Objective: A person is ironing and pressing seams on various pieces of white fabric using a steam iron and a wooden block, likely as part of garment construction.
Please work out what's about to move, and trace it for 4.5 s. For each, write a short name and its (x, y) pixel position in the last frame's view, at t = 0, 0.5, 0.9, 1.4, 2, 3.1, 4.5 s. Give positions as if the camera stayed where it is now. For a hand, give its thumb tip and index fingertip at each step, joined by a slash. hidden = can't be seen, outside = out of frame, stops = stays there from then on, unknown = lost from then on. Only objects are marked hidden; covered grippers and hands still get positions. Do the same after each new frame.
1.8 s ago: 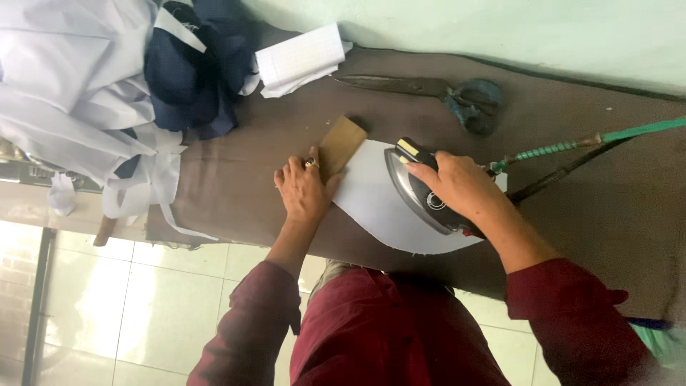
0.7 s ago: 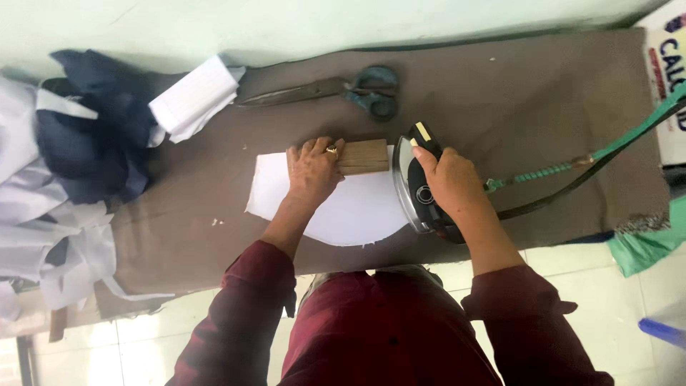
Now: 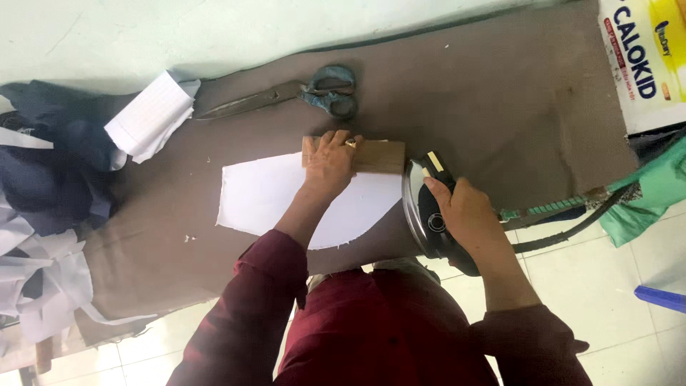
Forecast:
steam iron: (435, 210) (389, 193) (314, 200) (375, 186) (442, 119) (473, 119) (473, 119)
wooden block: (359, 155) (290, 187) (247, 196) (329, 184) (393, 163) (217, 195) (185, 198)
left hand: (352, 173)/(355, 153) (293, 205)/(275, 178) (279, 200)/(251, 178) (358, 191)/(338, 161) (420, 167)/(394, 140) (242, 215)/(228, 180) (231, 246)/(224, 242)
right hand: (433, 178)/(453, 201) (372, 170)/(404, 179) (275, 188)/(304, 187) (353, 162)/(384, 170) (437, 107)/(452, 106) (405, 198)/(408, 193) (410, 209)/(415, 204)

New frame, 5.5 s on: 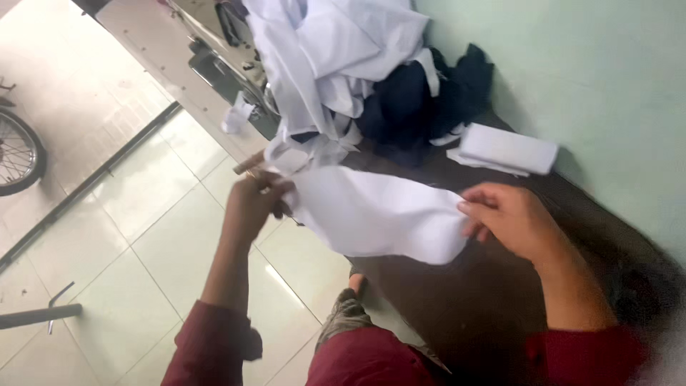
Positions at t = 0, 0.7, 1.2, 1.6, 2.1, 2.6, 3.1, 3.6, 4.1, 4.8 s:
steam iron: outside outside outside outside outside outside outside outside (546, 354) (517, 322)
white curved sleeve piece: (375, 214) (283, 31) (277, 36) (277, 36) hidden hidden hidden hidden hidden hidden
white yoke piece with neckline: (482, 164) (482, 164) (483, 164) (522, 201) (558, 311) (582, 317) (546, 346) (556, 353) stops
left hand: (289, 184)/(287, 192) outside (423, 203)/(406, 204) (453, 216)/(457, 173) (500, 301)/(489, 289) (442, 293)/(439, 292) (434, 282)/(445, 287) (491, 323)/(487, 318) (503, 266)/(509, 261) (441, 284)/(431, 276)
right hand: (462, 206)/(459, 208) (360, 111)/(359, 101) (455, 181)/(466, 168) (605, 226)/(598, 223) outside (627, 338)/(641, 335) outside outside (530, 330)/(549, 345) (510, 306)/(533, 320)

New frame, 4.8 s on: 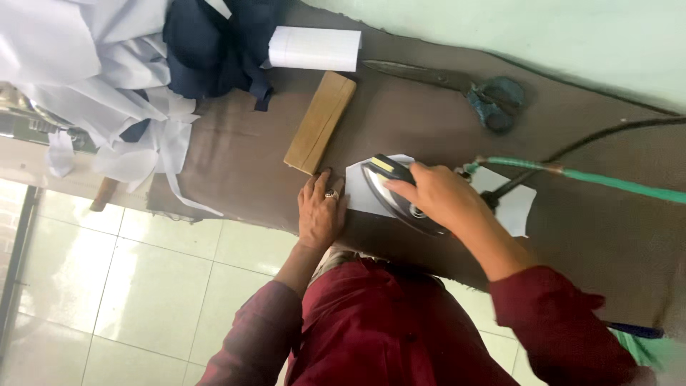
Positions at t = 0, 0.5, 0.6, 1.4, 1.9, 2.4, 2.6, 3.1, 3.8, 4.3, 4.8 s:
steam iron: (407, 193) (385, 207) (395, 209) (423, 194) (423, 183) (361, 189) (363, 204) (388, 195) (471, 206) (496, 218) (503, 189)
wooden block: (319, 122) (319, 122) (319, 122) (319, 122) (319, 122) (325, 116) (321, 120) (313, 155) (380, 177) (396, 175) (398, 190)
left hand: (348, 198)/(338, 195) (344, 145)/(342, 138) (387, 150)/(380, 133) (412, 150)/(416, 140) (367, 198)/(359, 171) (334, 148)/(315, 119) (327, 148)/(312, 109) (312, 180)/(302, 150) (370, 193)/(376, 174) (386, 189)/(390, 169) (387, 204)/(396, 183)
right hand: (391, 184)/(421, 183) (354, 222)/(382, 211) (372, 226)/(399, 218) (401, 188)/(429, 190) (406, 153)/(436, 169) (342, 155)/(371, 170) (342, 176)/(370, 188) (374, 165)/(397, 179) (469, 179)/(492, 197) (496, 191)/(515, 205) (482, 170)/(511, 174)

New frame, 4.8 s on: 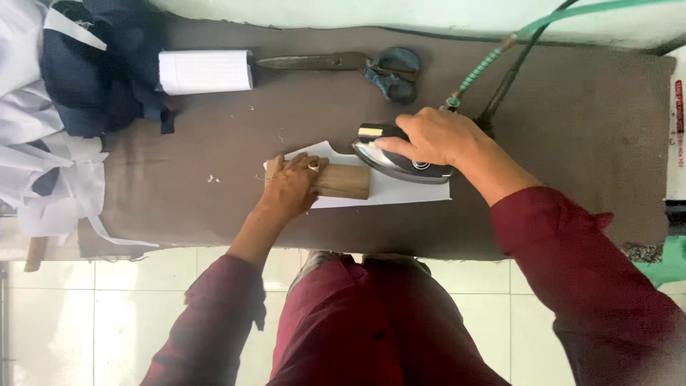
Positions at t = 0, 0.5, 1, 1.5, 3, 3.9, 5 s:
steam iron: (409, 155) (404, 194) (416, 168) (473, 160) (524, 118) stops
wooden block: (319, 180) (291, 197) (328, 187) (388, 175) (237, 172) (210, 167) (210, 167)
white yoke piece with neckline: (373, 184) (373, 184) (373, 184) (373, 184) (365, 174) (187, 157) outside
navy blue fabric: (105, 70) (105, 70) (105, 70) (105, 70) (105, 70) (105, 70) (142, 46)
left hand: (316, 196)/(321, 173) (289, 212)/(291, 186) (326, 204)/(332, 173) (383, 181)/(386, 167) (254, 183)/(218, 169) (112, 196)/(110, 187) (95, 165)/(93, 163)
right hand: (378, 142)/(414, 139) (383, 198)/(408, 195) (397, 148)/(435, 150) (458, 140)/(493, 142) (443, 186)/(453, 186) (256, 82)/(258, 81) outside

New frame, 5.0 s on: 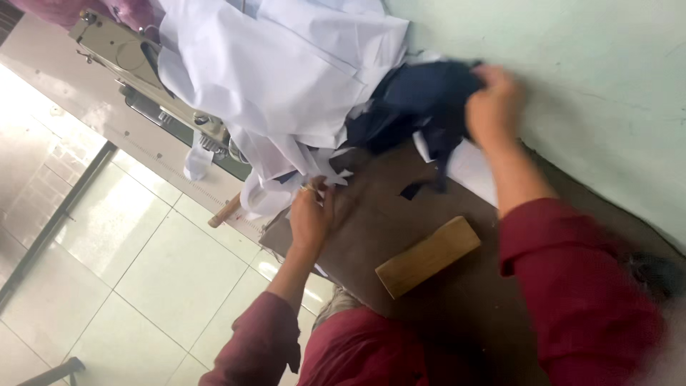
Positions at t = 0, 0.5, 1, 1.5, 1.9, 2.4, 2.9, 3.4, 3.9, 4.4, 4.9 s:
steam iron: outside outside outside outside outside outside (560, 344) (538, 358) (525, 337) (558, 363) (588, 383)
small white pocket piece: hidden (421, 151) (391, 235) (579, 384) (587, 372) (575, 369) stops
navy blue fabric: (420, 107) (437, 77) (397, 124) stops
left hand: (331, 188)/(325, 180) (443, 162)/(423, 138) (376, 248)/(374, 236) (551, 322)/(544, 317) (531, 328)/(508, 302) (475, 335)/(463, 331) (521, 358)/(512, 345) (504, 362)/(505, 348) (508, 359)/(499, 350) (514, 366)/(509, 355) (494, 342)/(510, 313)
right hand: (487, 96)/(472, 69) (509, 43)/(503, 36) (479, 201)/(466, 166) (564, 355)/(550, 342) outside outside (559, 331)/(588, 337) (527, 356)/(546, 352) (516, 337)/(535, 319) (549, 355)/(569, 348) (610, 349)/(584, 362)

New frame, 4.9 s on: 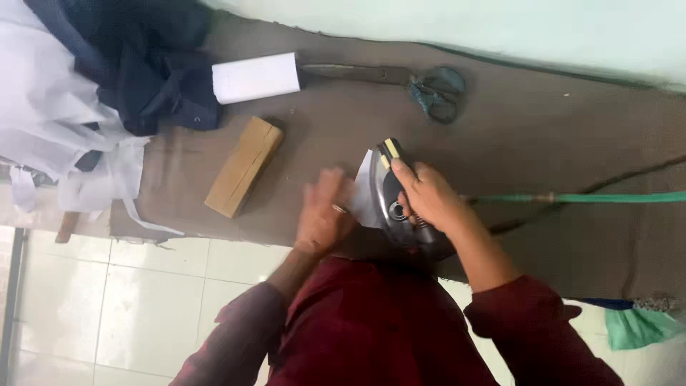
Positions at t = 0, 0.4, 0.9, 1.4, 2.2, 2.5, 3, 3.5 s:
steam iron: (399, 198) (356, 194) (407, 203) (475, 209) (525, 180) (526, 180) (524, 181) (529, 185)
wooden block: (243, 166) (250, 163) (322, 196) (385, 156) (349, 203) (332, 171) (264, 152) (234, 149)
left hand: (356, 214)/(351, 182) (268, 173)/(236, 145) (335, 202)/(332, 174) (390, 178)/(394, 153) (358, 223)/(364, 185) (346, 188)/(343, 149) (283, 167)/(267, 128) (356, 165)/(347, 162)
right hand: (391, 160)/(399, 185) (338, 158)/(354, 180) (406, 167)/(424, 191) (465, 190)/(485, 198) (520, 204)/(527, 207) (514, 218)/(530, 208) (513, 225)/(532, 216) (416, 196)/(422, 187)

